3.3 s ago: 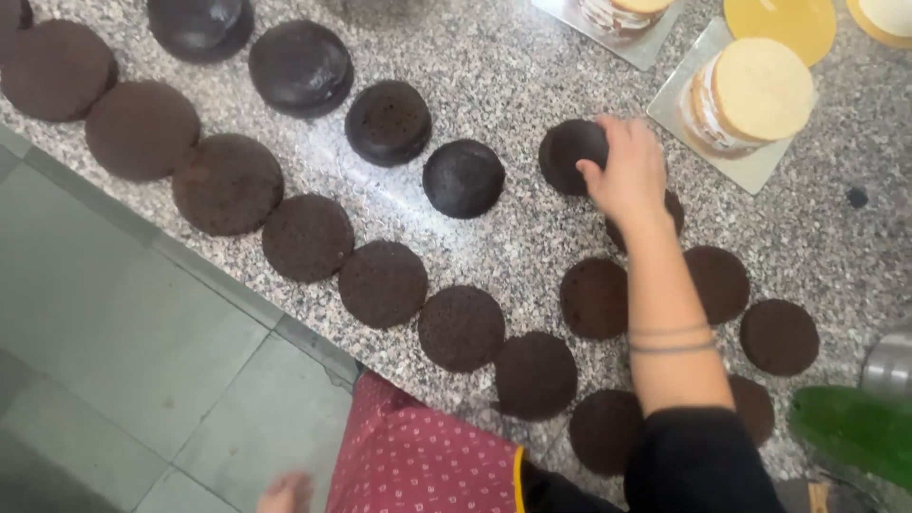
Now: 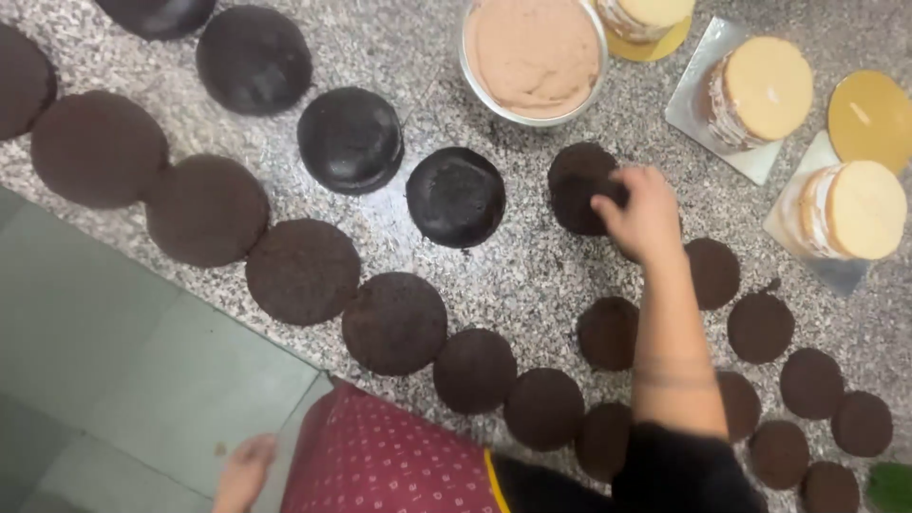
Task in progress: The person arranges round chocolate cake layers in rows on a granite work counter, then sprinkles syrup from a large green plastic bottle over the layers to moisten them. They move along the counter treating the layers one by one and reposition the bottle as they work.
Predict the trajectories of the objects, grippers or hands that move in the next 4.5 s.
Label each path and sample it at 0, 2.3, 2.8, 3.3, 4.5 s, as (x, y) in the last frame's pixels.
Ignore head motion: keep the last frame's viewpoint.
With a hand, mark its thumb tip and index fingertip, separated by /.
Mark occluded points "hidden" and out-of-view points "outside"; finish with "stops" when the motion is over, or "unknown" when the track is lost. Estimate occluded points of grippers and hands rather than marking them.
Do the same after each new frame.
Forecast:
small domed chocolate cake layer: (587, 182) (558, 261) stops
flat chocolate cake layer: (456, 204) (480, 189) (536, 118) (520, 100) (520, 100)
domed chocolate cake layer: (455, 194) (481, 181) (537, 111) (483, 213) (507, 203)
flat chocolate cake layer: (352, 148) (352, 148) (352, 148) (352, 148) (396, 103)
domed chocolate cake layer: (349, 137) (349, 137) (349, 137) (349, 137) (408, 101)
right hand: (597, 204)/(615, 179) (486, 172)/(513, 139) (546, 91)/(571, 59) (489, 258)/(484, 244) (418, 82)/(437, 53)

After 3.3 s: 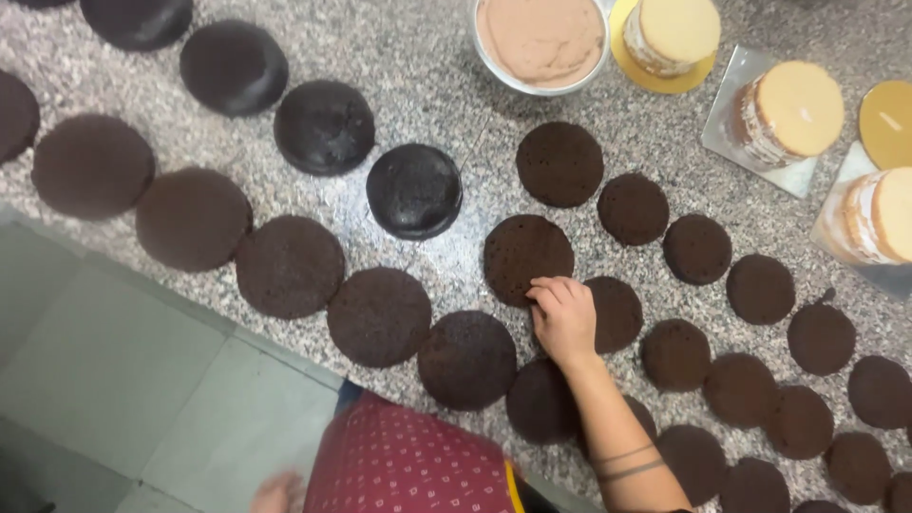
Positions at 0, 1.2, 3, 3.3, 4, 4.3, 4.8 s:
domed chocolate cake layer: (527, 259) (527, 233) stops
flat chocolate cake layer: (415, 197) (450, 160) (449, 79) (449, 79) (421, 33) (395, 15) (409, 2)
domed chocolate cake layer: (413, 188) (447, 149) (360, 108) stops
flat chocolate cake layer: (325, 134) (325, 134) (383, 120) (388, 132) (360, 125) stops
domed chocolate cake layer: (323, 125) (323, 125) (386, 110) (392, 124) (365, 120) stops
right hand: (536, 307)/(532, 295) (469, 138)/(487, 111) (370, 95)/(409, 73) (382, 105)/(424, 85) (435, 101)/(442, 75) (425, 103)/(453, 67) (461, 113)/(481, 88)

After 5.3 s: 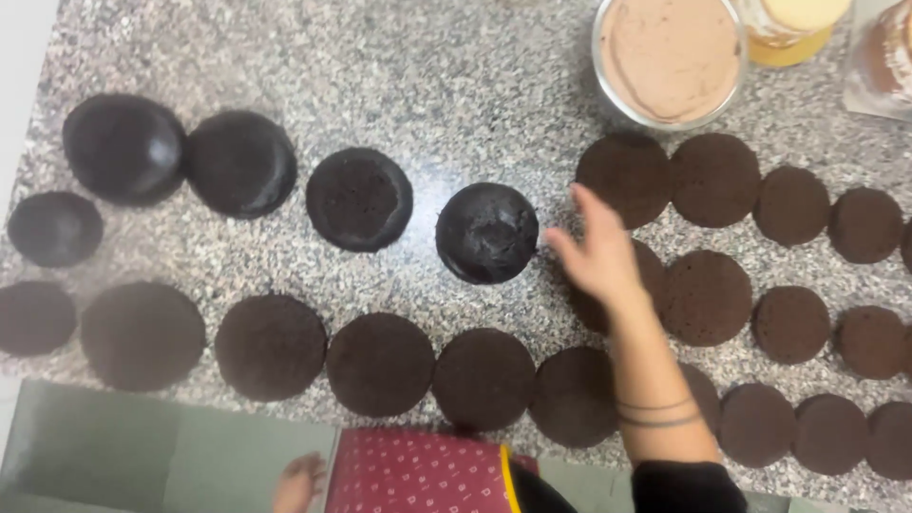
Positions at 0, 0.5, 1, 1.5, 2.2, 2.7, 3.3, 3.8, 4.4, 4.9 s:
flat chocolate cake layer: (486, 238) (488, 244) (523, 267) (523, 267) (524, 260) (543, 214) (542, 164) (506, 181) stops
domed chocolate cake layer: (486, 231) (492, 234) (543, 228) (547, 142) (526, 248) (543, 196) (542, 153) (513, 218) (488, 286) (488, 286)
flat chocolate cake layer: (359, 205) (359, 205) (359, 205) (359, 205) (359, 205) (359, 205) (359, 205) (359, 205) (351, 227) (382, 184)
domed chocolate cake layer: (359, 198) (359, 198) (359, 198) (359, 198) (359, 198) (359, 198) (359, 198) (359, 198) (352, 216) (389, 169)
left hand: (313, 450)/(319, 450) (308, 445)/(314, 444) (310, 453)/(317, 450) (319, 465)/(324, 464) (319, 458)/(326, 454) (323, 465)/(329, 464) (325, 463)/(330, 461) (330, 460)/(336, 456) (339, 461)/(347, 459) (356, 494)/(364, 491)
right hand: (556, 227)/(585, 183) (507, 235)/(523, 197) (554, 216)/(577, 175) (552, 189)/(549, 175) (533, 233)/(552, 191) (548, 213)/(570, 163) (558, 133)/(562, 107) (548, 246)/(548, 229) (388, 183)/(415, 140) (412, 146)/(423, 109)

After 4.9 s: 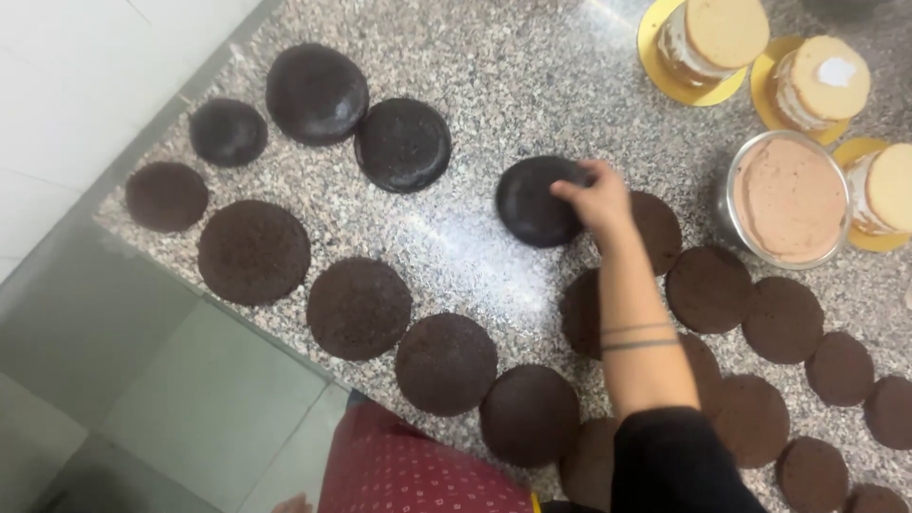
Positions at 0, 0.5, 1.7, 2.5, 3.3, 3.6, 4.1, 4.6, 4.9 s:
flat chocolate cake layer: (543, 207) (476, 229) stops
domed chocolate cake layer: (543, 198) (465, 262) (451, 361) stops
flat chocolate cake layer: (403, 151) (403, 151) (503, 208) (463, 210) stops
domed chocolate cake layer: (402, 143) (402, 143) (501, 198) (403, 277) (374, 307) stops
large flat chocolate cake layer: (318, 101) (318, 101) (318, 101) (318, 101) (415, 161) (354, 153) stops
large domed chocolate cake layer: (316, 93) (316, 93) (316, 93) (316, 93) (433, 156) (409, 147) (330, 233) (341, 273) (341, 273)
small flat chocolate cake layer: (229, 137) (229, 137) (229, 137) (229, 137) (229, 137) (229, 137) (229, 137) (252, 236) (249, 230)
small domed chocolate cake layer: (228, 131) (228, 131) (228, 131) (228, 131) (228, 131) (228, 131) (228, 131) (291, 229) (362, 171)
left hand: (307, 470)/(312, 472) (302, 445)/(309, 443) (211, 422)/(227, 419) (222, 416)/(234, 420) (225, 476)/(238, 479) (215, 455)/(228, 454) (210, 441)/(224, 444) (152, 443)/(168, 445) (108, 399)/(125, 407)
right hand: (553, 190)/(572, 167) (492, 292)/(492, 277) (508, 196)/(537, 178) (413, 275)/(414, 251) (427, 148)/(456, 128) (404, 167)/(417, 141) (302, 276)/(292, 249) (206, 257)/(239, 176) (265, 178)/(316, 125)

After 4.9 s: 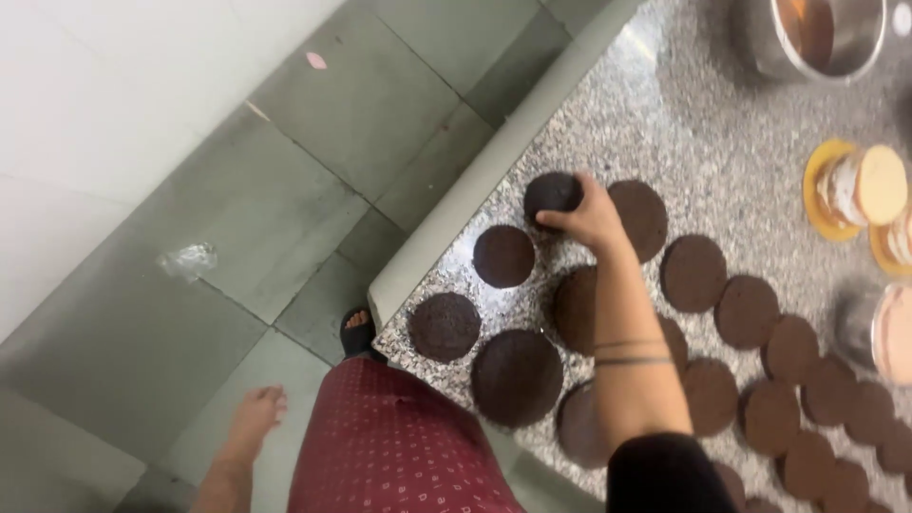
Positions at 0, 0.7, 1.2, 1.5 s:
small flat chocolate cake layer: (503, 255) (544, 207) (549, 198) (549, 198)
small domed chocolate cake layer: (553, 200) (545, 195) (506, 241) (521, 231)
left hand: (279, 384)/(286, 390) (269, 351)/(273, 356) (276, 353)/(279, 358) (285, 326)/(287, 329)
right hand: (539, 217)/(573, 173) (532, 227)/(582, 165) (498, 278)/(503, 251) (504, 284)/(522, 257)

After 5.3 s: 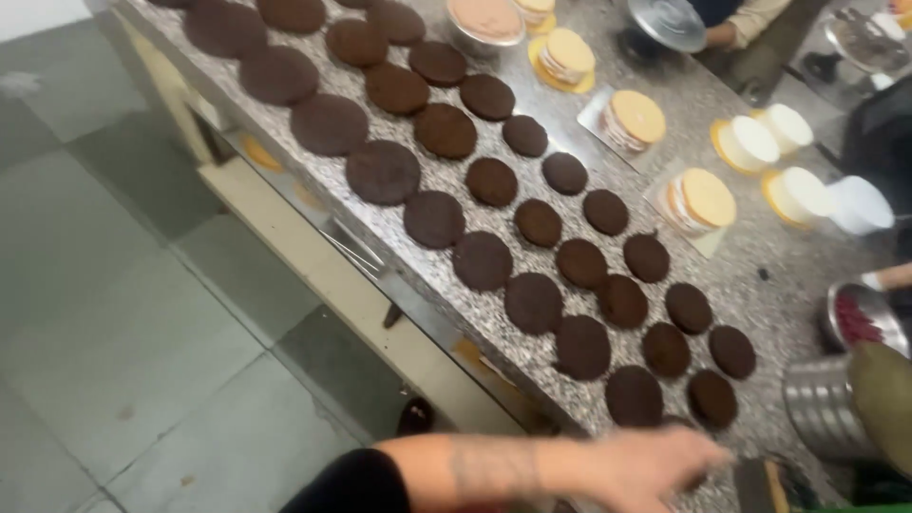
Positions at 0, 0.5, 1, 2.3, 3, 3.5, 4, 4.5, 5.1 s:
green plastic bottle: hidden outside (796, 507) (808, 419) (768, 381) (752, 377) (732, 363) (741, 368) (719, 375)
left hand: outside/(721, 456) outside (788, 468)/(781, 482) (776, 375)/(782, 402) (750, 356)/(749, 373) (727, 349)/(724, 363) (717, 345)/(721, 359) (711, 342)/(718, 356) (693, 340)/(696, 355)

